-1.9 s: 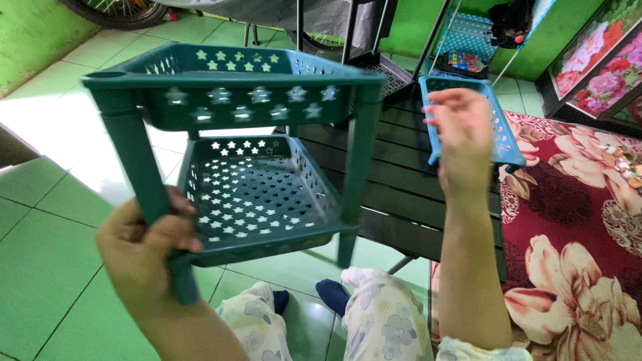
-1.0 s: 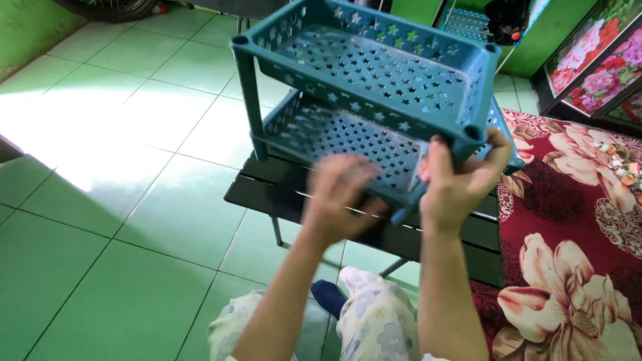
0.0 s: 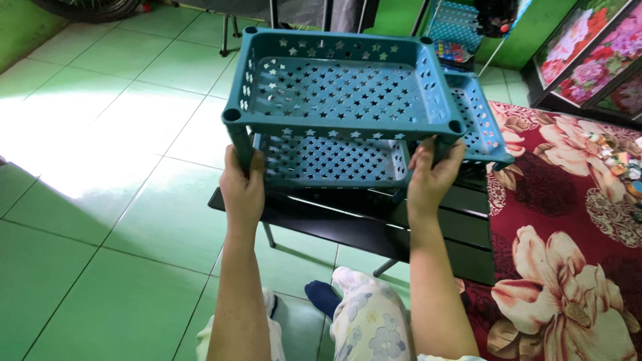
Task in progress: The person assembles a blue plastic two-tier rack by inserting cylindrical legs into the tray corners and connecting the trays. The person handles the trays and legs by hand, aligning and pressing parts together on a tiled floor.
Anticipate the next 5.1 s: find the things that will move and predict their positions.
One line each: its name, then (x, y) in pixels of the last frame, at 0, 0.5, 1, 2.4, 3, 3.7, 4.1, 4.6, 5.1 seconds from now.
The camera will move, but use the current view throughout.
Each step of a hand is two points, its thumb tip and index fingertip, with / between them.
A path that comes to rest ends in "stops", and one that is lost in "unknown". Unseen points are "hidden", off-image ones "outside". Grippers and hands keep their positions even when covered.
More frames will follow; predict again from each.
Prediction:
left hand: (258, 153)/(252, 154) (257, 154)/(250, 155) (257, 157)/(250, 156) (262, 147)/(258, 153) (272, 150)/(273, 151) (266, 140)/(266, 154) (259, 142)/(261, 154) stops
right hand: (426, 141)/(437, 135) (420, 129)/(419, 146) (421, 131)/(420, 151) (263, 147)/(239, 105) (272, 154)/(239, 113) (289, 148)/(271, 110) (343, 142)/(350, 114) (338, 143)/(346, 117) (364, 138)/(372, 117)

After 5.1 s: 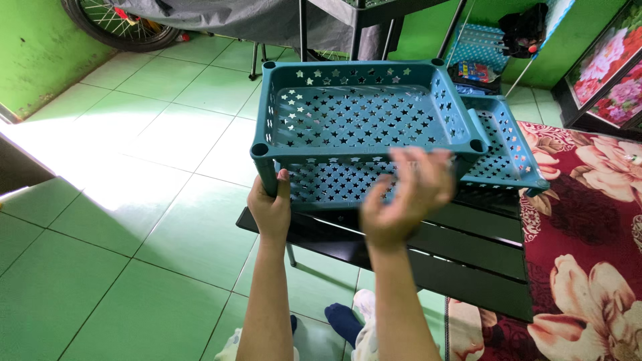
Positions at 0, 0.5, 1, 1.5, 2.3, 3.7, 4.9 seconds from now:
blue two-tier plastic rack: (361, 138) (354, 138) (348, 141) (354, 141) (356, 144) (364, 138) (361, 141)
left hand: (284, 170)/(284, 184) (281, 174)/(257, 175) (477, 184)/(494, 143) (479, 161)/(484, 140) (485, 154)/(481, 144) (288, 174)/(283, 172) (288, 179)/(280, 183)
right hand: (388, 171)/(396, 151) (426, 165)/(437, 170) (440, 159)/(433, 155) (427, 164)/(442, 154) (449, 160)/(436, 158) (442, 157)/(442, 171) (442, 159)/(445, 167)

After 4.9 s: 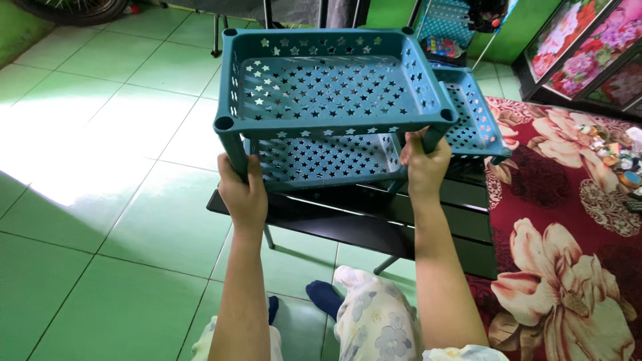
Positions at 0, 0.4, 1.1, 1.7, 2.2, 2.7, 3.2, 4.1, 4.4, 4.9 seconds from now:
blue plastic tube leg: hidden hidden hidden (510, 46) (496, 73) (484, 69) (476, 67) (480, 63) (479, 63) (480, 68)
left hand: (254, 156)/(246, 161) (255, 165)/(247, 159) stops
right hand: (411, 131)/(414, 139) (410, 132)/(414, 140) (424, 118)/(428, 117) (584, 26)/(565, 33) (545, 7)/(537, 22) (485, 24)/(489, 52) (455, 46)/(473, 73) (456, 41)/(475, 69) (464, 36)/(467, 61) (440, 99)/(421, 94)

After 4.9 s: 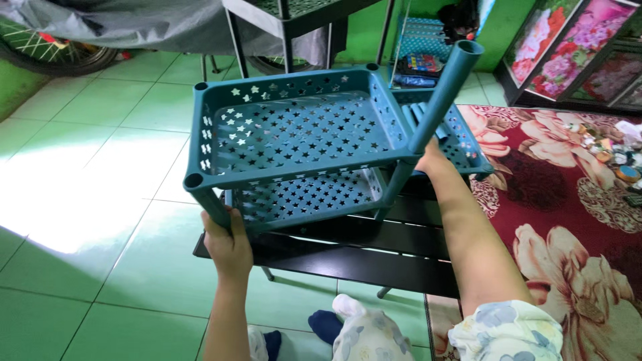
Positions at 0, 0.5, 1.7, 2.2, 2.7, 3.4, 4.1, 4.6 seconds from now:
blue two-tier plastic rack: (299, 154) (298, 153) (313, 155) (316, 151) (284, 167) (296, 156) stops
blue plastic tube leg: (409, 120) (463, 113) (178, 144) (178, 143) (173, 131) (168, 121) (158, 122) (164, 126)
left hand: (235, 211)/(228, 211) (233, 212)/(229, 210) (248, 216)/(225, 194) (249, 218)/(229, 193) (204, 214)/(150, 197) (187, 117)/(191, 132) (183, 124)/(185, 139) (189, 123)/(188, 141)
right hand: (416, 121)/(397, 117) (480, 89)/(490, 88) (132, 88)/(160, 117) (134, 106)/(161, 123) (247, 186)/(258, 146) (289, 171)/(303, 165) stops

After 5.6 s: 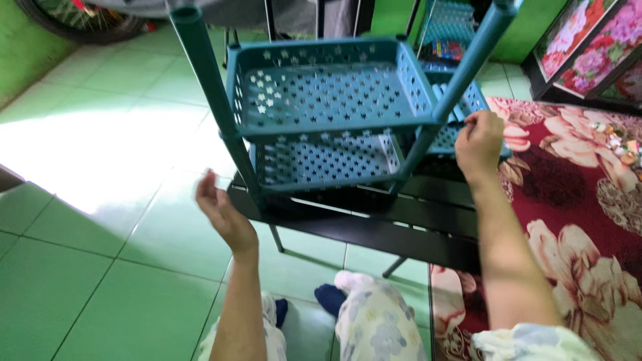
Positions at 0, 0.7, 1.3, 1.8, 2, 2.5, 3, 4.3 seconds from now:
blue two-tier plastic rack: (327, 118) (327, 118) (327, 118) (327, 118) (327, 118) (327, 118) (327, 118) (356, 112)
blue plastic tube leg: hidden hidden (463, 140) (386, 152) (393, 149) (407, 151) (383, 147) (351, 88)
left hand: (217, 188)/(205, 170) (227, 179)/(220, 164) (234, 186)/(231, 173) (244, 180)/(247, 168) (255, 154)/(215, 121) (250, 147)/(233, 111) (215, 111)/(225, 106) (265, 106)/(272, 76)
right hand: (470, 124)/(473, 119) (454, 109)/(461, 99) (445, 116)/(451, 114) (379, 152)/(378, 119) (389, 144)/(385, 117) (401, 135)/(398, 125) (376, 145)/(375, 133) (334, 83)/(361, 88)

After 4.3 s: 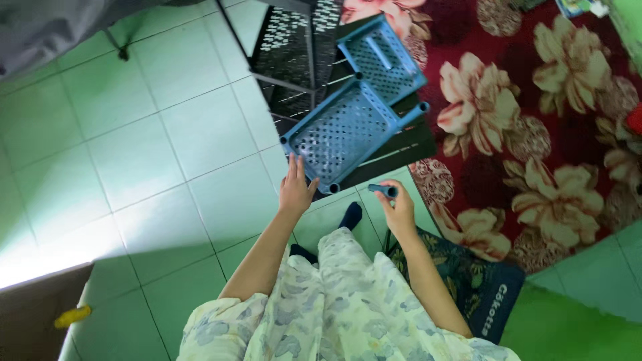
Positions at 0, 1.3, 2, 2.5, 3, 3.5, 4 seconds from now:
blue two-tier plastic rack: (339, 133) (341, 148) stops
blue plastic tube leg: (382, 190) (387, 76) (369, 79) (363, 79) (365, 70) (360, 78) (359, 79)
left hand: (317, 181)/(298, 157) (325, 195)/(294, 165) (329, 199)/(296, 172) stops
right hand: (376, 192)/(383, 184) (392, 71)/(401, 62) (368, 77)/(372, 67) (360, 75)/(364, 68) (360, 71)/(366, 51) (350, 69)/(359, 76) (353, 72)/(362, 76)

